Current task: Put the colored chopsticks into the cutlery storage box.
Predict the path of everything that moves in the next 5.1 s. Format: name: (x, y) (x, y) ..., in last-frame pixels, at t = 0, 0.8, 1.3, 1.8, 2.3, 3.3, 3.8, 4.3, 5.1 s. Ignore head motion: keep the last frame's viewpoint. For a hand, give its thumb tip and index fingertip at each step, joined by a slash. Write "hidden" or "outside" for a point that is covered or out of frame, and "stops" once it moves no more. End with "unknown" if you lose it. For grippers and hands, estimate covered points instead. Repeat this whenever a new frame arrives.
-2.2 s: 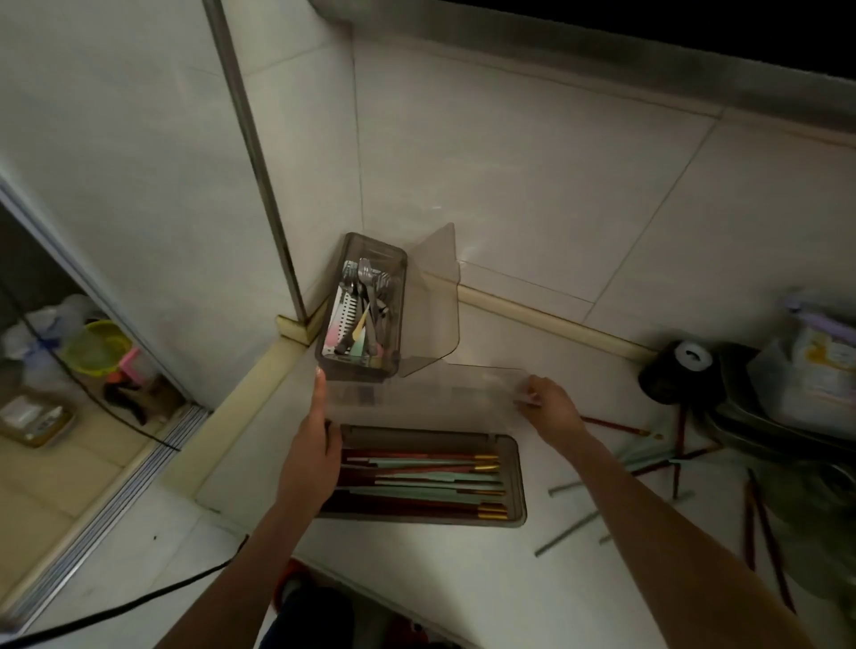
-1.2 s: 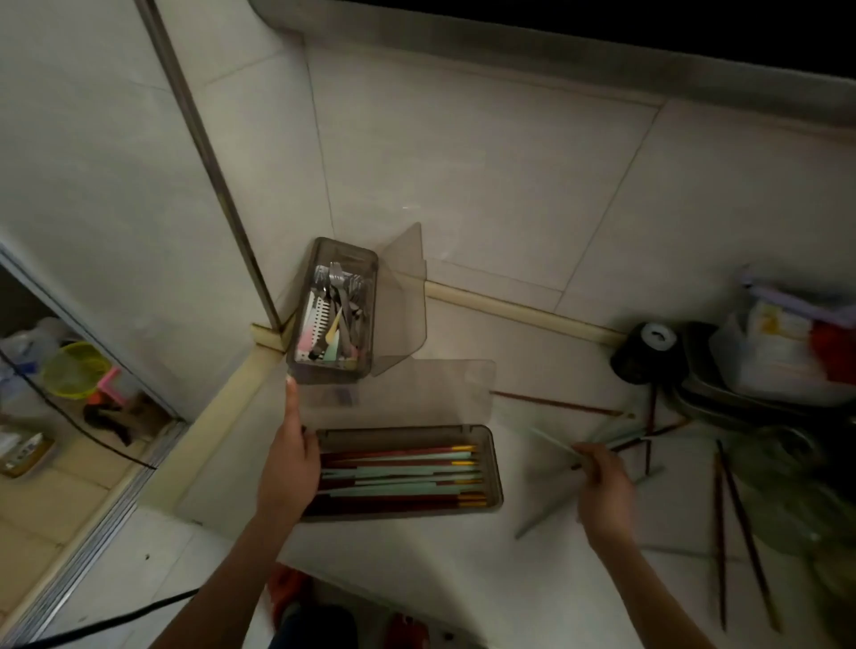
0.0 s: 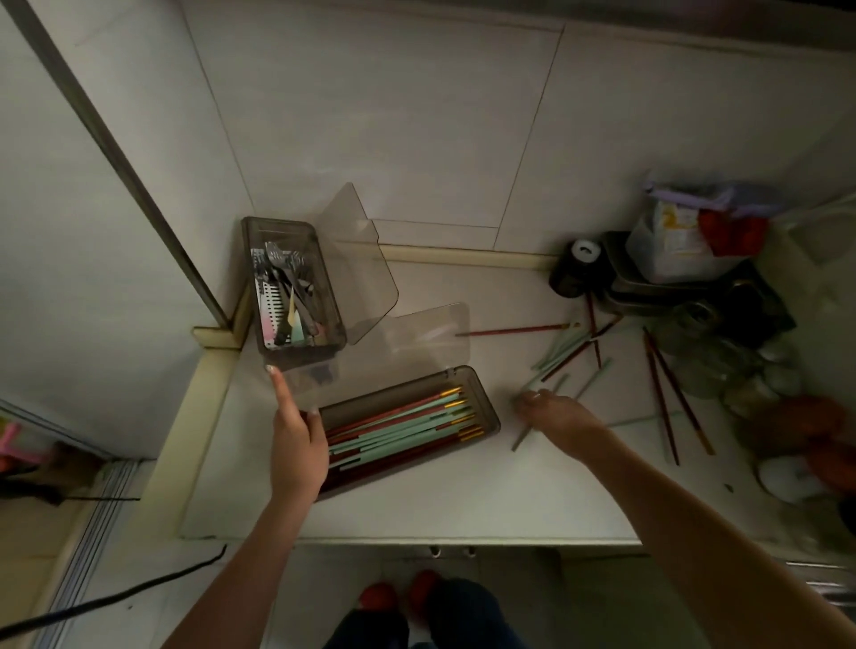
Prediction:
mint green chopstick: (539, 413) (422, 410) hidden hidden hidden hidden hidden hidden hidden
mint green chopstick: (552, 369) (552, 369) (552, 369) (556, 383) (482, 370) hidden hidden hidden hidden
red chopstick with gold end: (582, 348) (582, 348) (582, 348) (605, 379) (615, 373) (612, 377) (575, 380) (562, 386) (442, 409)
right hand: (524, 413)/(515, 400) (427, 413)/(398, 400) (570, 379)/(548, 360) (546, 385)/(526, 376) (474, 386)/(444, 366) (598, 412)/(585, 386) (548, 397)/(528, 384) (561, 386)/(537, 368) (445, 431)/(395, 405)

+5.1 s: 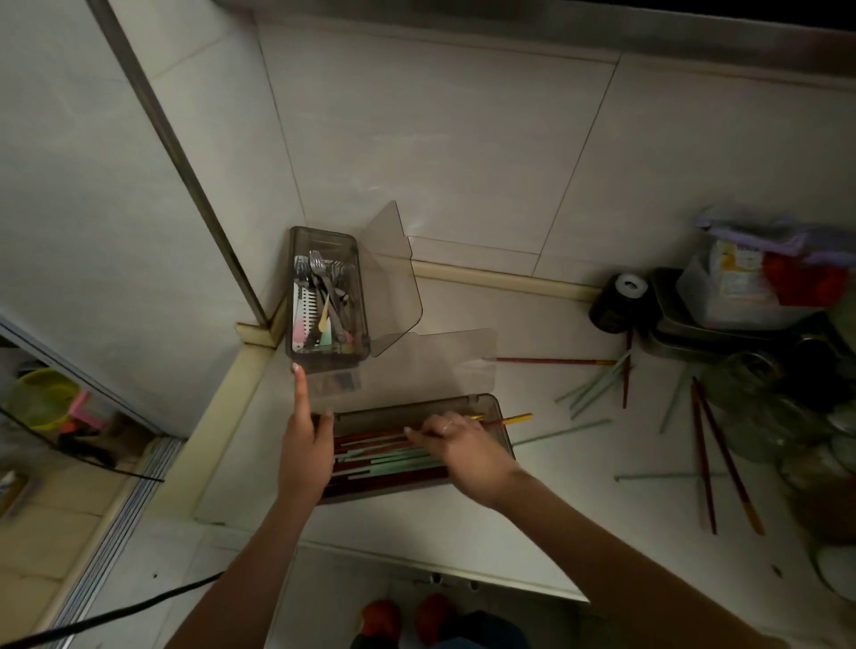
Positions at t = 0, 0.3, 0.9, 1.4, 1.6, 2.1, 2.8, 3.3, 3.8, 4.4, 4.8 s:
red chopstick with gold end: (448, 432) (409, 436) hidden hidden hidden hidden hidden hidden hidden hidden hidden
mint green chopstick: (562, 432) (562, 432) (564, 444) (571, 414) (544, 386) (419, 441) (423, 444) (423, 444) (423, 444) hidden hidden
mint green chopstick: (601, 385) (601, 385) (601, 385) (601, 385) (601, 385) (601, 385) (601, 387) (601, 387) (562, 367) (426, 437) (427, 446)
left hand: (327, 410)/(296, 365) (331, 406)/(296, 364) (338, 409)/(295, 365) (337, 410)/(293, 366) (338, 411)/(291, 367) (337, 406)/(294, 366) (335, 409)/(296, 394) (332, 410)/(317, 413) (332, 411)/(323, 418) stops
right hand: (456, 455)/(408, 421) (444, 449)/(397, 412) (570, 436)/(564, 427) (578, 419)/(569, 415) (549, 395)/(542, 392) (454, 422)/(424, 408) (567, 388)/(555, 377) (591, 423)/(580, 405) (542, 358)/(527, 351) (454, 394)/(438, 385) (605, 401)/(588, 384)

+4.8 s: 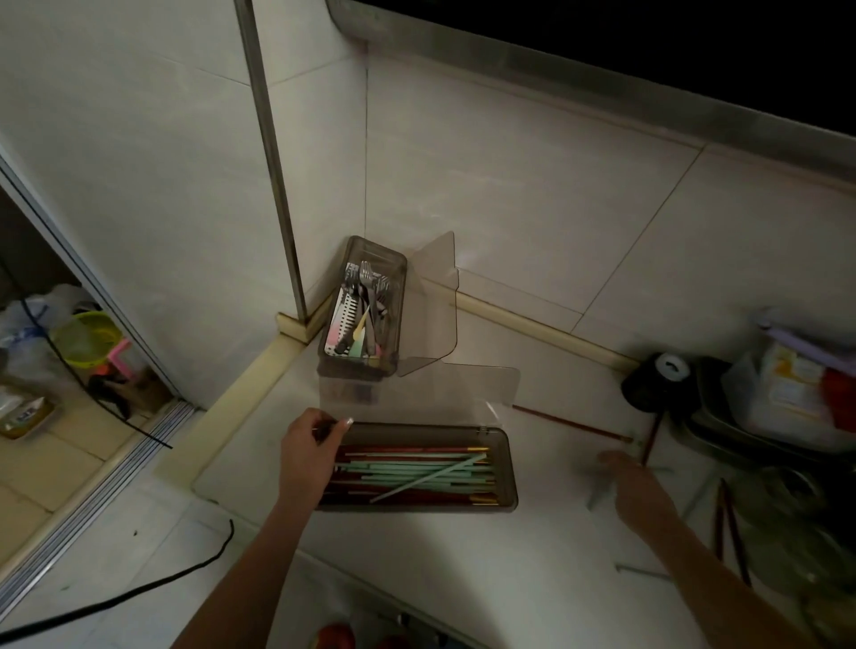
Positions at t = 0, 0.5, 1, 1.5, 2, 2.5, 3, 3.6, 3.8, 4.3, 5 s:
mint green chopstick: (610, 478) (599, 473) (547, 446) (420, 471) hidden hidden hidden hidden hidden hidden hidden
mint green chopstick: (631, 468) (631, 468) (631, 468) (631, 468) (613, 479) (603, 478) (447, 459) hidden hidden hidden hidden
mint green chopstick: (669, 577) (669, 577) (669, 577) (669, 577) (669, 577) (669, 577) (669, 577) (682, 582) (680, 581) (577, 505) (429, 486)
right hand: (621, 481)/(607, 458) (590, 479)/(568, 449) (509, 431)/(509, 415) (486, 442)/(474, 423) (600, 494)/(583, 466) (597, 539)/(576, 490) (430, 477)/(409, 434) (644, 564)/(638, 519) (647, 569)/(633, 532) (549, 524)/(534, 477) (503, 508)/(487, 463)

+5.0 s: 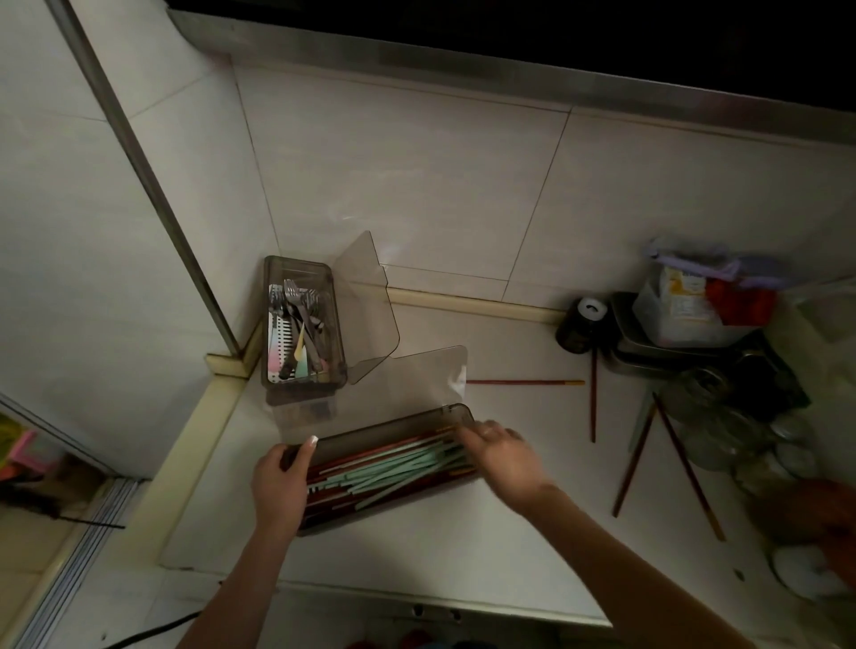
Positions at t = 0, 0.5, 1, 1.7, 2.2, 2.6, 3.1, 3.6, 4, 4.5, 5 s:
red chopstick with gold end: (635, 458) (639, 456) (590, 432) (507, 395) (413, 451) (405, 464) (405, 464) (405, 464) (405, 464) (405, 464) hidden
red chopstick with gold end: (526, 381) (526, 381) (526, 381) (526, 381) (526, 381) (526, 381) (523, 390) (534, 404) (551, 451) (539, 434) (391, 444)
right hand: (482, 477)/(457, 441) (622, 483)/(634, 456) (565, 449)/(544, 427) (481, 406)/(461, 375) (424, 457)/(382, 430) (533, 397)/(506, 365) (517, 406)/(505, 380) (549, 439)/(524, 410) (518, 444)/(510, 424) (532, 440)/(520, 416) (400, 468)/(364, 433)

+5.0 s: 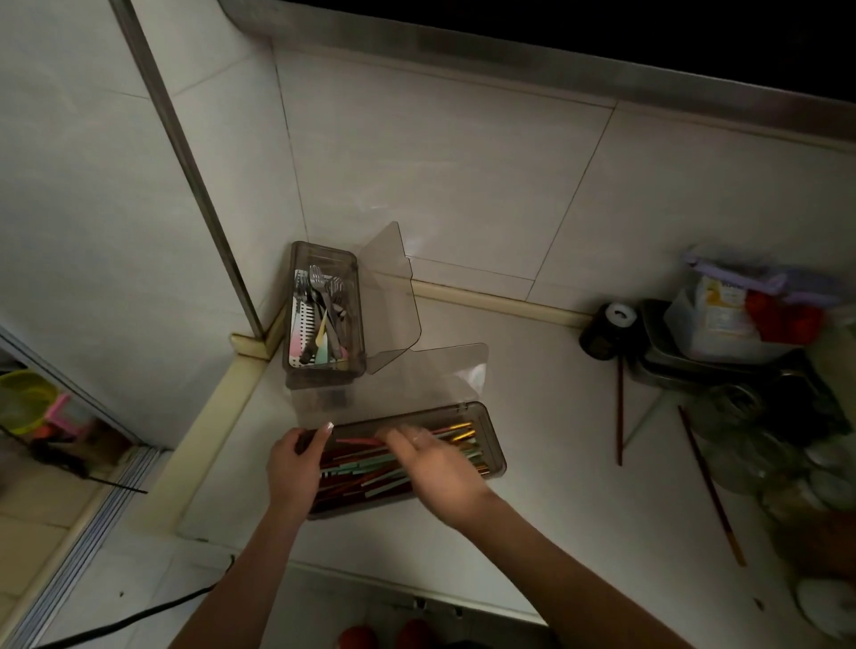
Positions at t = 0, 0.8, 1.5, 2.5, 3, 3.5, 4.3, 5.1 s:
smoky plastic chopstick box with hinged lid: (407, 459) (435, 456) (435, 455) (432, 455) (434, 455) (464, 457) (483, 457) (485, 457)
red chopstick with gold end: (621, 409) (627, 399) (587, 407) (549, 401) (439, 440) hidden hidden hidden
mint green chopstick: (645, 419) (645, 419) (645, 419) (645, 419) (645, 419) (645, 419) (688, 460) (625, 473)
left hand: (326, 422)/(324, 442) (357, 419)/(354, 436) (356, 420)/(354, 438) (357, 420)/(356, 435) (356, 418)/(356, 438) (389, 417)/(392, 434) (416, 412)/(413, 428) (419, 412)/(416, 428)
right hand: (412, 461)/(380, 423) (602, 433)/(599, 409) (562, 438)/(545, 415) (515, 410)/(512, 399) (451, 454)/(431, 432) (581, 434)/(578, 423) (674, 478)/(691, 461) (637, 489)/(634, 475)

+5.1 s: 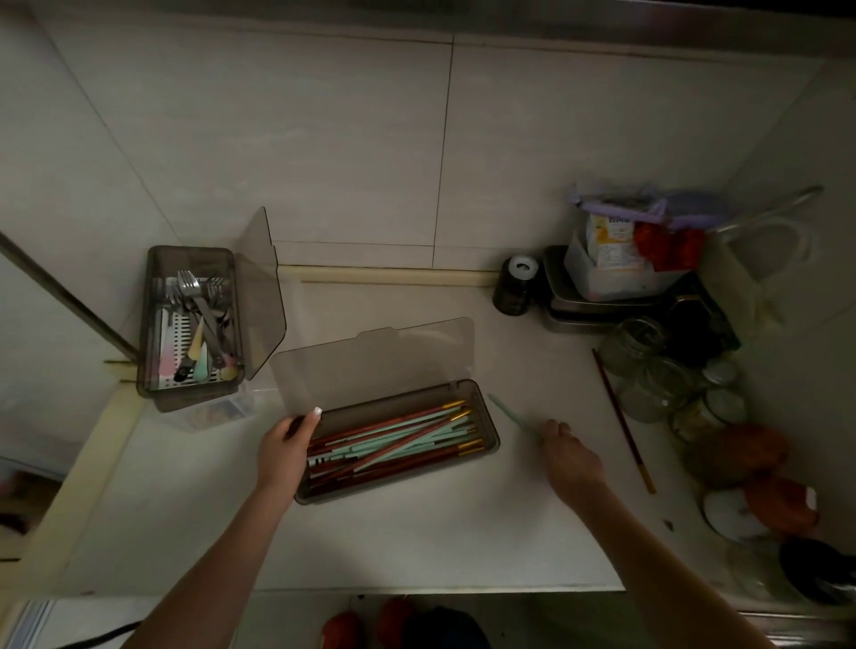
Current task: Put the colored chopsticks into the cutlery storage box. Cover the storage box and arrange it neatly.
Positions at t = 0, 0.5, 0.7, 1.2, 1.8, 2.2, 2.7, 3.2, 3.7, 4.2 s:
smoky plastic chopstick box with hinged lid: (396, 440) (396, 440) (397, 441) (401, 439) (405, 440) (405, 440) (405, 441) (407, 441) (406, 434) (425, 409)
mint green chopstick: (532, 430) (405, 434) (392, 458) hidden hidden hidden hidden hidden hidden hidden
red chopstick with gold end: (623, 420) (623, 420) (623, 420) (621, 418) (578, 428) (524, 356) (401, 430) (396, 426) hidden hidden
left hand: (317, 409)/(320, 426) (317, 411)/(319, 426) (317, 410)/(320, 425) (322, 407)/(325, 421) (326, 408)/(329, 422) (325, 409)/(328, 424) (320, 406)/(326, 424) (323, 409)/(327, 421) (333, 397)/(331, 411) (337, 367)/(358, 359)
right hand: (552, 440)/(551, 427) (447, 426)/(435, 410) (424, 438)/(419, 433) (595, 431)/(623, 414) (580, 427)/(590, 417) (511, 370)/(515, 362) (425, 436)/(415, 431) (418, 435)/(411, 429) (493, 410)/(499, 391) (550, 354)/(513, 362)

